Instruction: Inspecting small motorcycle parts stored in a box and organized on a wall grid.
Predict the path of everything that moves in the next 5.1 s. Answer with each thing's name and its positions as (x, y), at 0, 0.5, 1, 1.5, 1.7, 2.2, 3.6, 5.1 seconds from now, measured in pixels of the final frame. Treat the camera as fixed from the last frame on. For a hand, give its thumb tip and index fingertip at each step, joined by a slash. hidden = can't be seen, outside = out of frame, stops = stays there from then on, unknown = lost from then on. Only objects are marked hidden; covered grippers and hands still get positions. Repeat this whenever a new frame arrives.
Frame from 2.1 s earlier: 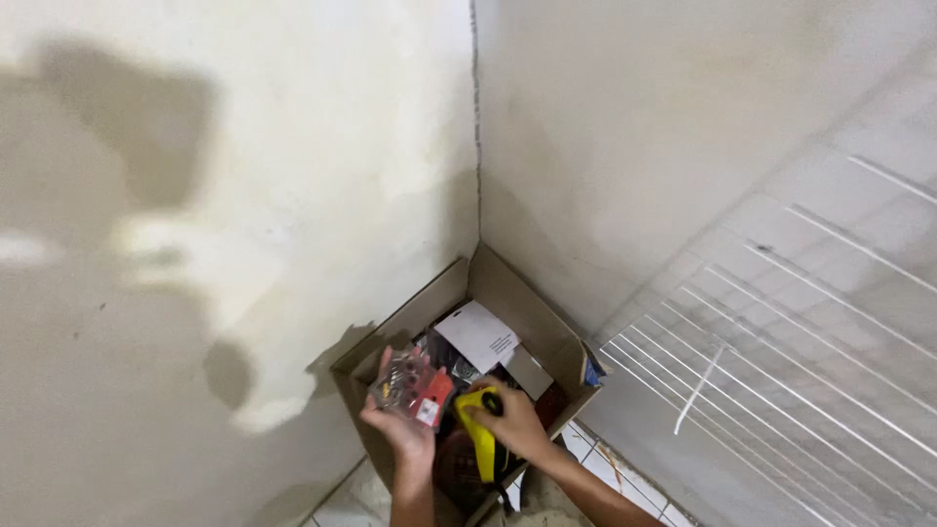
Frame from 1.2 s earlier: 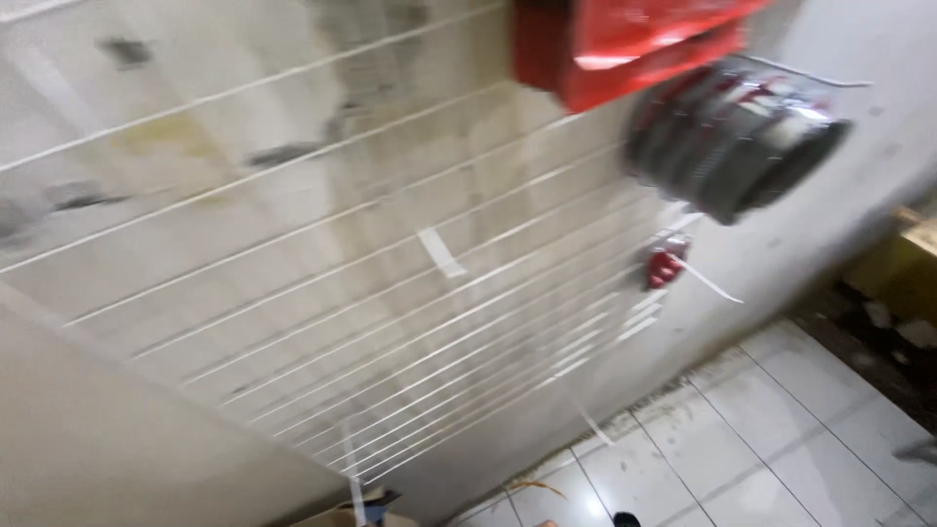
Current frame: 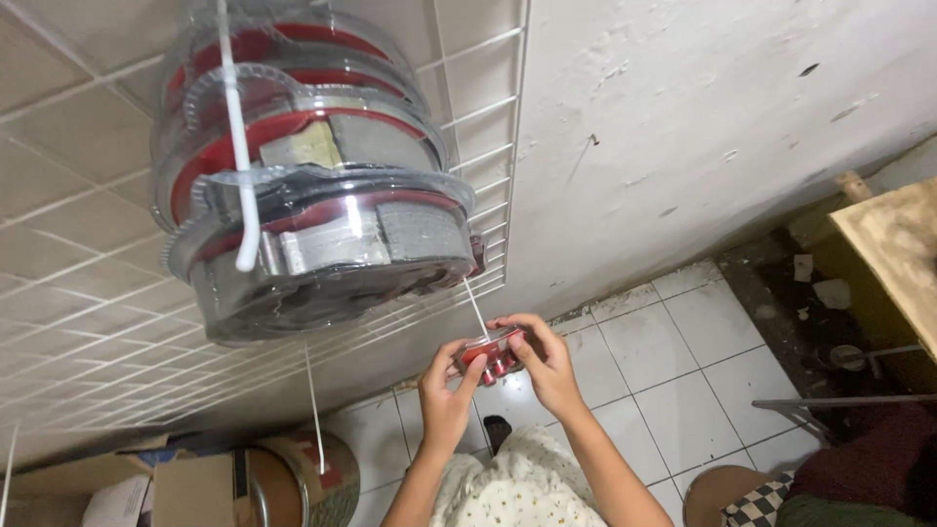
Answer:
clear blister pack of small parts with red header: (490, 356) (504, 300) (477, 234) (487, 218) (469, 211) (475, 253) hidden hidden
left hand: (482, 363)/(474, 345) (489, 321)/(494, 311) (453, 265)/(435, 268) (452, 240)/(440, 253) (445, 233)/(426, 228) (369, 405)/(375, 394) outside outside
right hand: (511, 340)/(502, 324) (518, 303)/(510, 293) (488, 236)/(495, 225) (499, 216)/(512, 196) (496, 210)/(501, 210) (425, 406)/(416, 411) outside outside/(66, 525)

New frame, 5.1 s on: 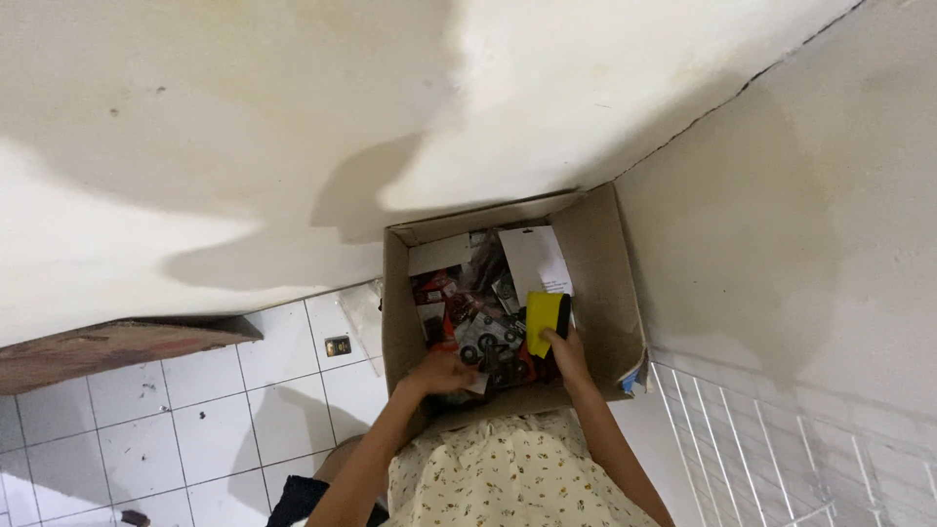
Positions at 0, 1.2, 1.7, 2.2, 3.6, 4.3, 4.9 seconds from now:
yellow and black cloth: (546, 321) (542, 322) (498, 335) (534, 311) (459, 314) (469, 292) (466, 346)
clear blister pack of rollers with red header: hidden (467, 310) (453, 330) (459, 328) (475, 282) (457, 320) (464, 343)
left hand: (473, 379)/(465, 378) (470, 312)/(455, 296) (427, 313)/(443, 290) (417, 306)/(454, 281) (422, 289)/(439, 288) (455, 288)/(448, 265) (476, 286)/(490, 308)
right hand: (539, 330)/(562, 319) (535, 318)/(553, 322) (497, 332)/(517, 320) (531, 318)/(548, 290) (478, 333)/(465, 299) (481, 312)/(465, 270) (481, 351)/(457, 322)

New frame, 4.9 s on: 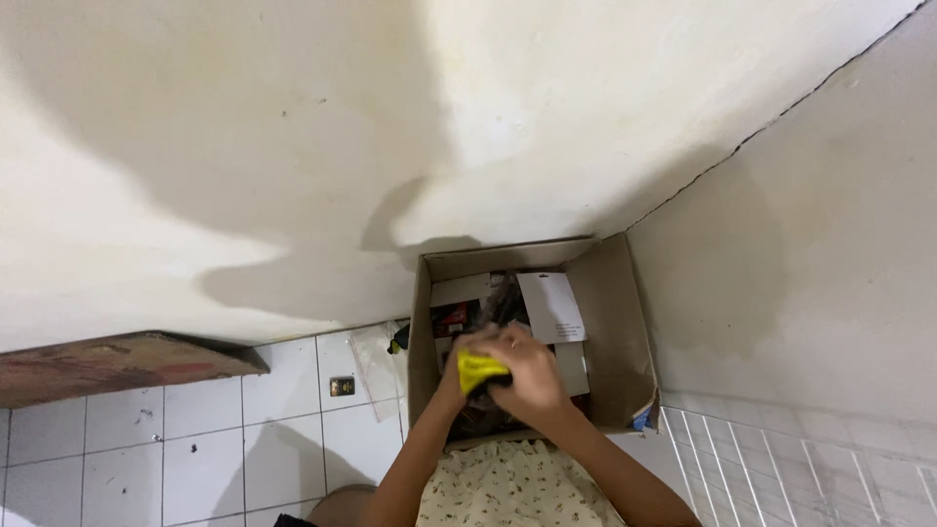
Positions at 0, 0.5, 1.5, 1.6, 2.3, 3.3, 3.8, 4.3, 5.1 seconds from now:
yellow and black cloth: (482, 370) (484, 354) (477, 380) (477, 383) (494, 374) (499, 370) (534, 327) (466, 369) (469, 363)
clear blister pack of rollers with red header: (476, 371) (481, 391) (473, 337) (473, 339) (477, 336) (492, 325) (486, 337) (496, 324) (493, 322)
left hand: (492, 316)/(504, 339) (495, 313)/(505, 332) (447, 397)/(462, 399) (447, 399)/(462, 399) (500, 317)/(513, 314) (496, 316)/(504, 317) (470, 306)/(473, 300) (462, 326)/(466, 330) (464, 307)/(486, 314)
right hand: (496, 376)/(476, 345) (487, 358)/(484, 334) (486, 379)/(487, 351) (481, 391)/(476, 363) (496, 386)/(495, 360) (509, 387)/(507, 344) (528, 356)/(540, 317) (469, 379)/(477, 340) (477, 373)/(475, 337)

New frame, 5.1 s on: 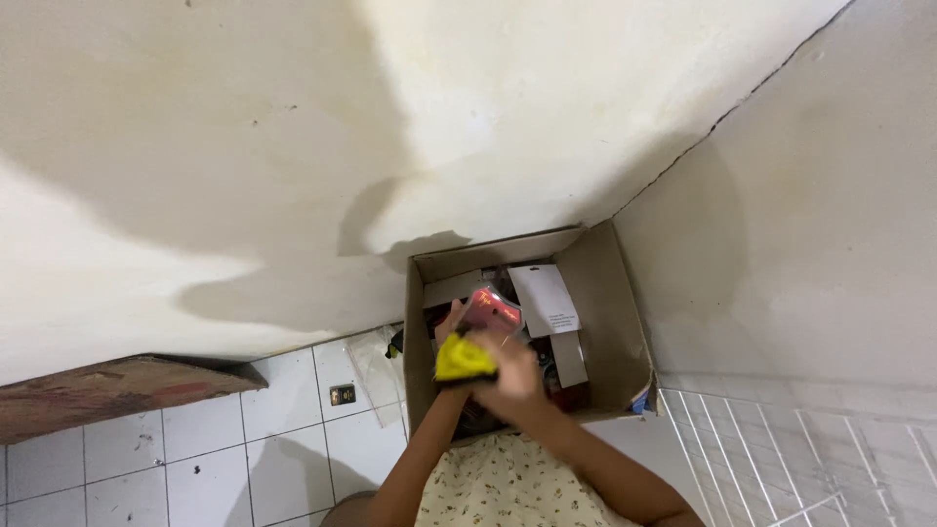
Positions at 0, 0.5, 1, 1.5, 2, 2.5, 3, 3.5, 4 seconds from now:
yellow and black cloth: (464, 360) (495, 303) (496, 313) (500, 319) (480, 337) (458, 360) (487, 305) (489, 307) (460, 352)
clear blister pack of rollers with red header: (486, 319) (473, 347) (474, 351) (456, 330) (485, 314) (477, 322) (464, 350) (467, 354) (488, 307)
left hand: (456, 306)/(479, 311) (448, 301)/(467, 306) (460, 309)/(479, 316) (446, 306)/(462, 300) (478, 317)/(482, 300) (447, 299)/(450, 290) (445, 306)/(450, 303) (445, 312)/(465, 310) (462, 308)/(481, 304)
right hand: (472, 370)/(468, 334) (497, 324)/(496, 286) (501, 329)/(499, 293) (504, 348)/(502, 307) (490, 346)/(490, 318) (459, 371)/(472, 334) (478, 332)/(486, 299) (487, 330)/(490, 295) (456, 364)/(449, 338)

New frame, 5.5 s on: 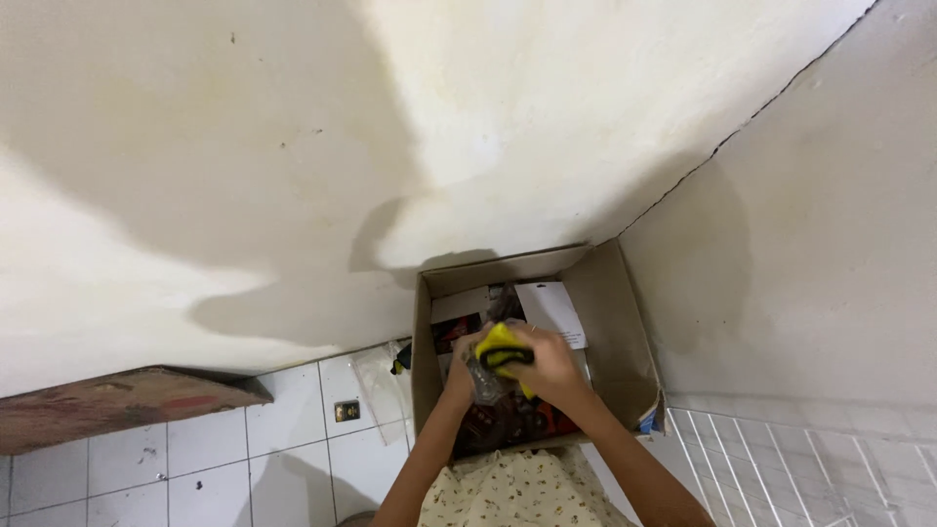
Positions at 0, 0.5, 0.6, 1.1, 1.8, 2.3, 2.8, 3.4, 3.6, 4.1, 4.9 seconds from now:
yellow and black cloth: (504, 353) (519, 339) (519, 331) (521, 337) (526, 344) (516, 345) (507, 344) (492, 329) (492, 319) (493, 321) (477, 361)
clear blister pack of rollers with red header: (485, 376) (488, 370) (488, 366) (477, 340) (474, 343) (488, 331) (488, 346) (485, 360) (488, 360) (475, 354) (476, 321)
left hand: (487, 332)/(497, 332) (474, 316)/(499, 321) (480, 319)/(496, 315) (480, 301)/(494, 314) (454, 318)/(461, 316) (518, 360)/(496, 303) (475, 328)/(503, 299) (456, 323)/(487, 313) (456, 327)/(487, 319) (440, 324)/(473, 312) (444, 312)/(481, 285)
right hand: (505, 366)/(496, 338) (514, 358)/(518, 325) (518, 344)/(527, 310) (521, 355)/(524, 322) (514, 351)/(525, 320) (509, 357)/(519, 322) (511, 358)/(507, 327) (494, 348)/(491, 320) (489, 342)/(490, 315) (489, 344)/(488, 314) (480, 370)/(473, 341)

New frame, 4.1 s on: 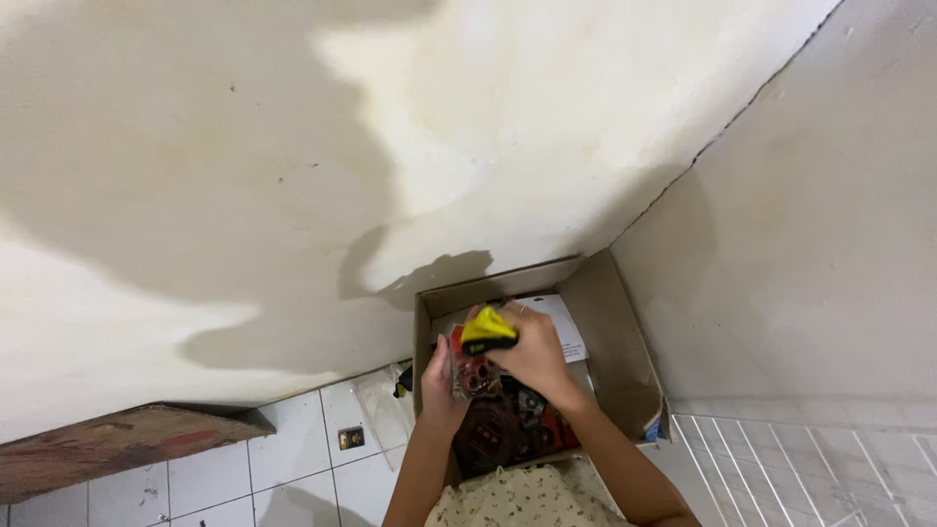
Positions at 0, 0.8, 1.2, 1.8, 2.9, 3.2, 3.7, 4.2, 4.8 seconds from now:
yellow and black cloth: (488, 331) (474, 370) (503, 372) (501, 375) (507, 349) (481, 367) (507, 344) (526, 321) (512, 324)
clear blister pack of rollers with red header: (473, 365) (471, 331) (465, 341) (465, 340) (476, 350) (475, 340) (478, 364) (487, 356) (492, 362)
left hand: (436, 337)/(468, 324) (439, 324)/(475, 295) (432, 321)/(460, 291) (427, 322)/(457, 291) (442, 324)/(474, 301) (445, 328)/(477, 311) (448, 329)/(477, 308) (445, 328)/(476, 303) (454, 329)/(482, 315)
right hand: (485, 353)/(483, 324) (477, 380)/(468, 351) (500, 382)/(497, 361) (497, 390)/(502, 357) (502, 365)/(502, 330) (486, 385)/(475, 346) (512, 361)/(508, 328) (529, 340)/(526, 306) (515, 345)/(510, 317)

